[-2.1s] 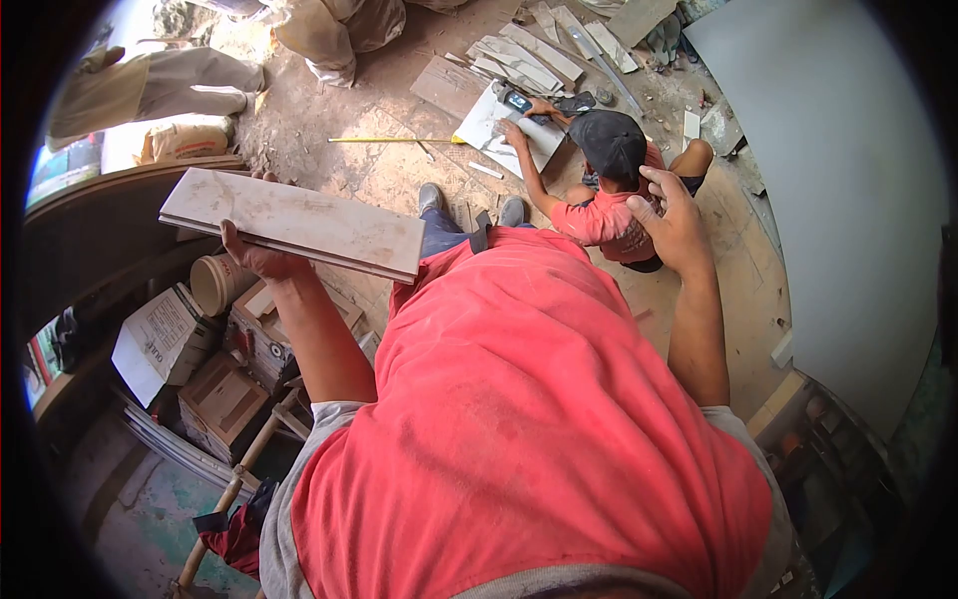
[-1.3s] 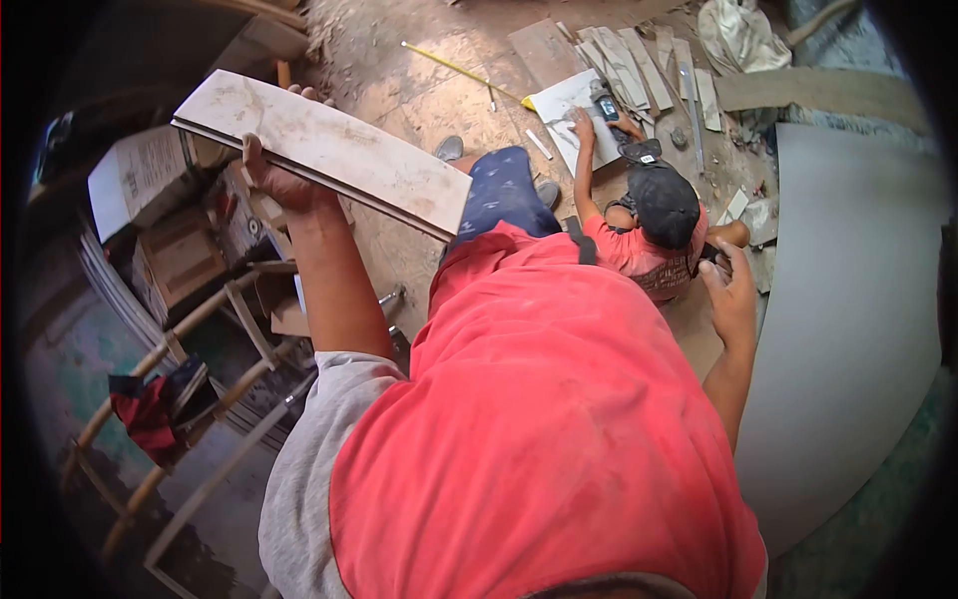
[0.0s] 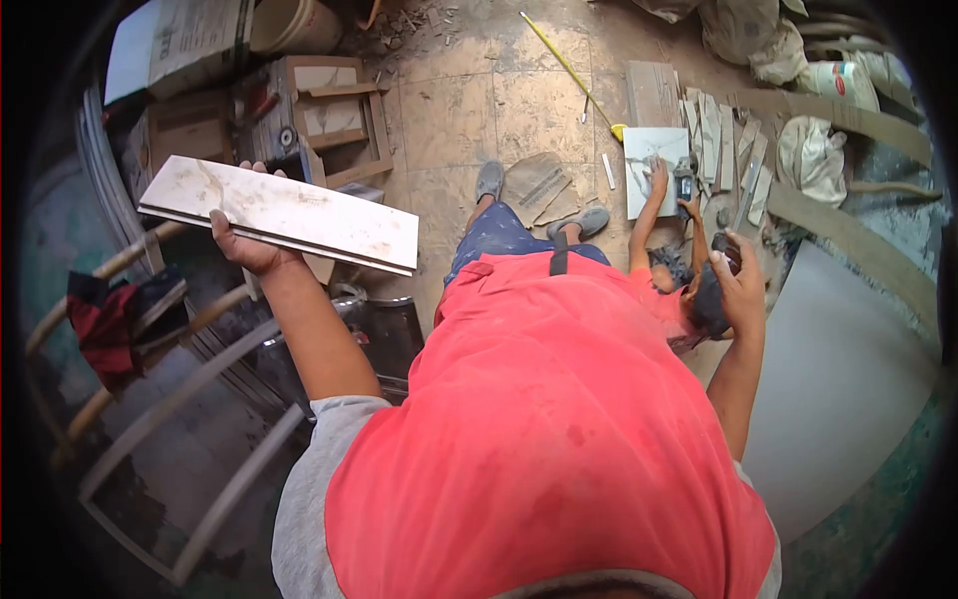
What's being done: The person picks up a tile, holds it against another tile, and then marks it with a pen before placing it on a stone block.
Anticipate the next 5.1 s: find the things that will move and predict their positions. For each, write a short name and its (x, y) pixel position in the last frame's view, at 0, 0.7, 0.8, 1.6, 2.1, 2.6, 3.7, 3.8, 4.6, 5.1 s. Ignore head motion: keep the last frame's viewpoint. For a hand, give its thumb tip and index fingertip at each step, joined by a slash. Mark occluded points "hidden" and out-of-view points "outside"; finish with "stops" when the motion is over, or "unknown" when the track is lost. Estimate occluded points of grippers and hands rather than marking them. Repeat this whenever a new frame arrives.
narrow white marble tile: (280, 211) (299, 103) (302, 105) (400, 315) (319, 315) (212, 240) (230, 233) (231, 233) (234, 241) (238, 232)
wide white marble tile: (275, 240) (279, 128) (280, 131) (381, 341) (312, 333) (212, 260) (231, 249) (231, 250) (234, 257) (237, 248)
left hand: (216, 214)/(233, 166) (248, 68)/(288, 40) (248, 73)/(288, 41) (320, 339)/(338, 242) (244, 329)/(253, 257) (155, 251)/(168, 195) (169, 232)/(198, 192) (169, 234)/(197, 193) (172, 242)/(199, 197) (176, 229)/(204, 192)
right hand: (716, 255)/(728, 234) (647, 312)/(669, 304) (649, 319)/(671, 309) (677, 422)/(694, 411) (664, 391)/(685, 378) (587, 332)/(611, 320) (587, 330)/(612, 317) (584, 331)/(609, 318) (576, 342)/(601, 330) (577, 343)/(601, 330)

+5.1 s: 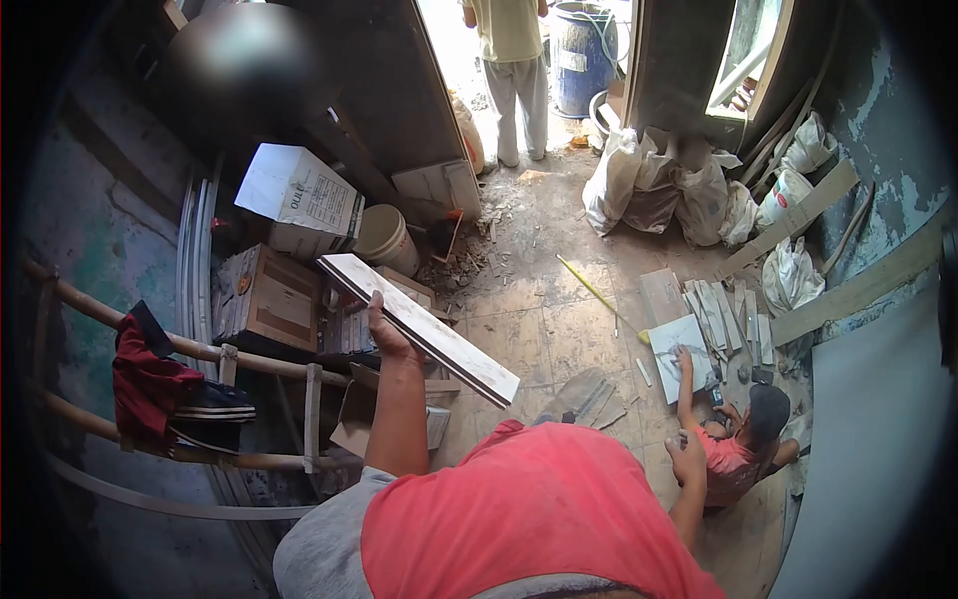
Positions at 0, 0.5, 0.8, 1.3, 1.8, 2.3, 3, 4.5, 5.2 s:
narrow white marble tile: (421, 325) (424, 326) (425, 326) (422, 329) (421, 327) (418, 327) (419, 319) (745, 363) (708, 315)
wide white marble tile: (413, 338) (416, 339) (418, 340) (415, 342) (414, 340) (411, 340) (406, 332) (736, 373) (702, 321)
left hand: (374, 294)/(397, 287) (376, 293)/(402, 290) (377, 294)/(401, 288) (374, 295)/(399, 289) (373, 294)/(395, 289) (371, 295)/(395, 290) (376, 279)/(402, 274) (751, 337)/(744, 329) (716, 300)/(707, 301)
right hand: (669, 444)/(683, 432) (669, 444)/(683, 433) (668, 446)/(682, 435) (668, 443)/(682, 433) (664, 446)/(678, 436) (655, 450)/(668, 440) (584, 556)/(591, 549) (736, 434)/(743, 390) (707, 377)/(715, 352)

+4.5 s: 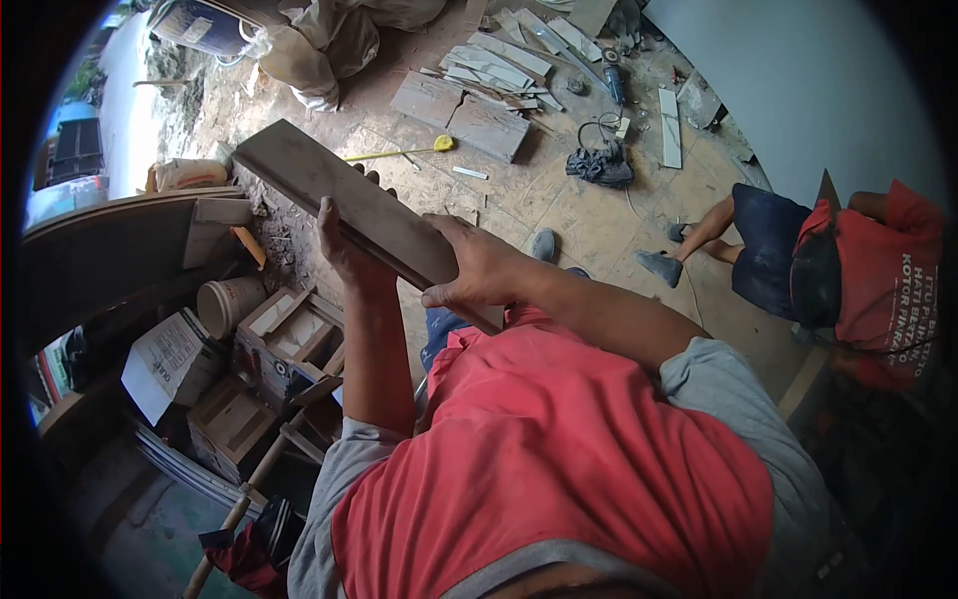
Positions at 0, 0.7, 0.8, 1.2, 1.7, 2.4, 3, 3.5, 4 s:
narrow white marble tile: (367, 214) (371, 145) (381, 137) (437, 117) (459, 126) (476, 131) (477, 129) (465, 116) (465, 119)
wide white marble tile: (359, 243) (364, 163) (376, 153) (423, 121) (450, 133) (463, 134) (472, 135) hidden hidden
left hand: (322, 202)/(347, 170) (352, 133)/(369, 126) (364, 124)/(382, 118) (431, 104)/(439, 104) (449, 124)/(459, 118) (480, 166)/(483, 165) (506, 162)/(502, 168) (509, 158)/(503, 163) (508, 155)/(504, 159)
right hand: (425, 306)/(428, 215) (414, 210)/(424, 159) (423, 198)/(433, 149) (477, 157)/(481, 123) (497, 153)/(490, 127) (480, 104)/(466, 118) (471, 112)/(451, 109) (467, 129)/(467, 104) (467, 131)/(464, 107)

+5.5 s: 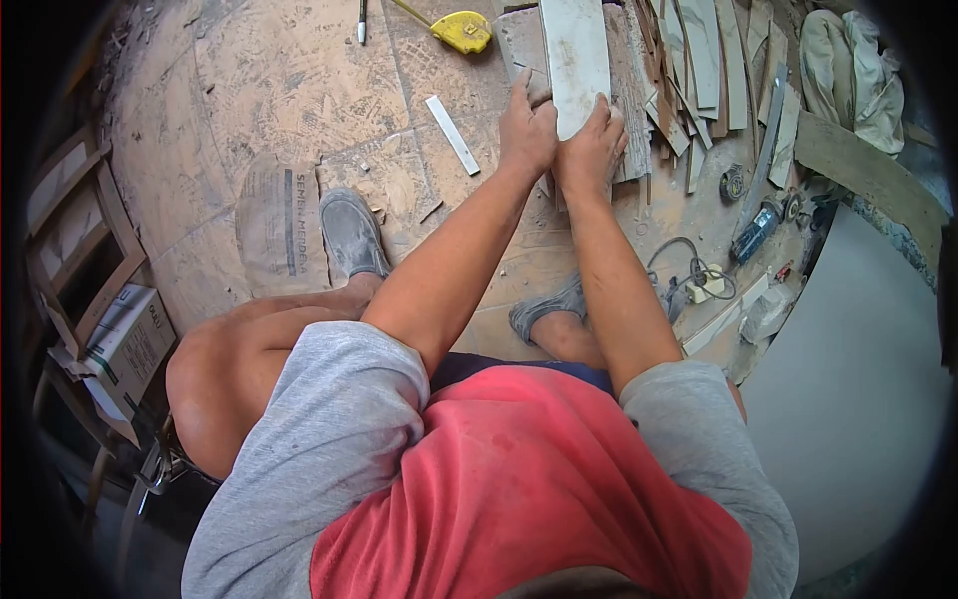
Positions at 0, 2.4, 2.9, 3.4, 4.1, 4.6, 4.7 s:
narrow white marble tile: (576, 60) hidden hidden (577, 81) (596, 67) stops
black marker pen with white cap: (362, 19) (362, 19) (362, 19) (362, 19) outside (462, 15) (568, 16)

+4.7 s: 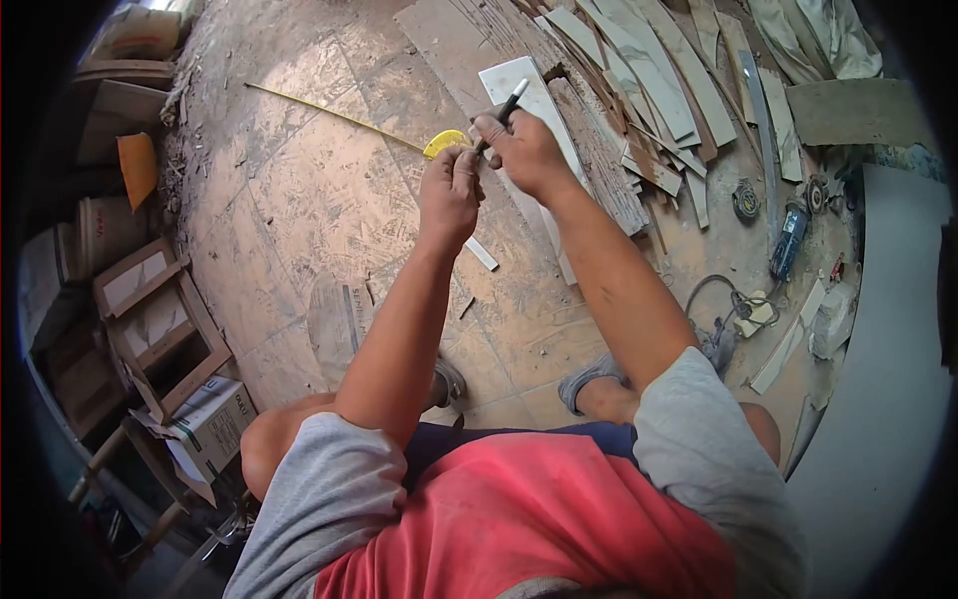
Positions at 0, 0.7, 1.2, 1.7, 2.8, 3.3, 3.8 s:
narrow white marble tile: (549, 127) (549, 127) (563, 173) stops
black marker pen with white cap: (501, 115) (682, 73) (584, 50) (555, 56) (654, 226) (561, 50) (593, 132)
left hand: (471, 151)/(479, 159) (514, 197)/(510, 213) (555, 151)/(548, 140) stops
right hand: (478, 123)/(485, 137) (687, 57)/(673, 66) (564, 51)/(574, 51) (540, 56)/(550, 54) (640, 232)/(648, 226) (552, 57)/(557, 55) (578, 128)/(586, 124)

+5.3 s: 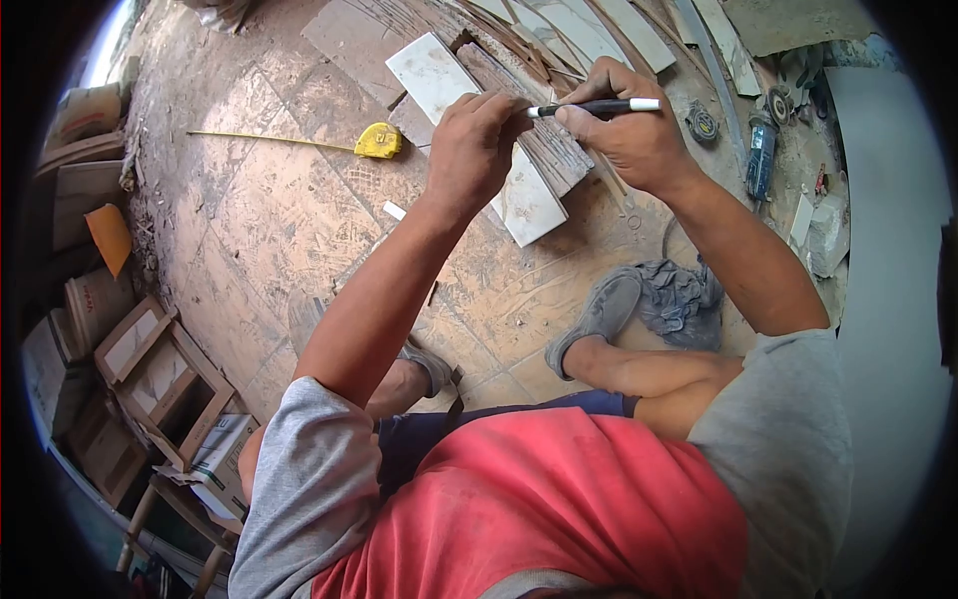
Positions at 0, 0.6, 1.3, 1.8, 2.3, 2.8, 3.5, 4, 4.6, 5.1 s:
narrow white marble tile: (516, 183) (461, 127) (449, 124) (341, 183) (320, 239) (327, 233) (332, 210) stops
wide white marble tile: (492, 125) (492, 125) (492, 125) (492, 125) (492, 125) (492, 125) (500, 117) (518, 91) stops
black marker pen with white cap: (596, 106) (340, 189) (343, 201) stops
left hand: (522, 123)/(523, 109) (364, 209)/(357, 217) (444, 162)/(447, 169) (333, 199)/(342, 195) (321, 246)/(330, 238) (325, 230)/(312, 230) (450, 112)/(434, 122) (473, 93)/(457, 94) (481, 85)/(455, 81) (489, 94)/(462, 83)
right hand: (565, 116)/(576, 112) (497, 201)/(511, 159) (479, 220)/(492, 165) (625, 186)/(629, 154) (758, 239)/(761, 246) (747, 163)/(771, 164) (556, 209)/(560, 215) (582, 179)/(591, 185) (583, 173)/(594, 165) (584, 166)/(593, 155)

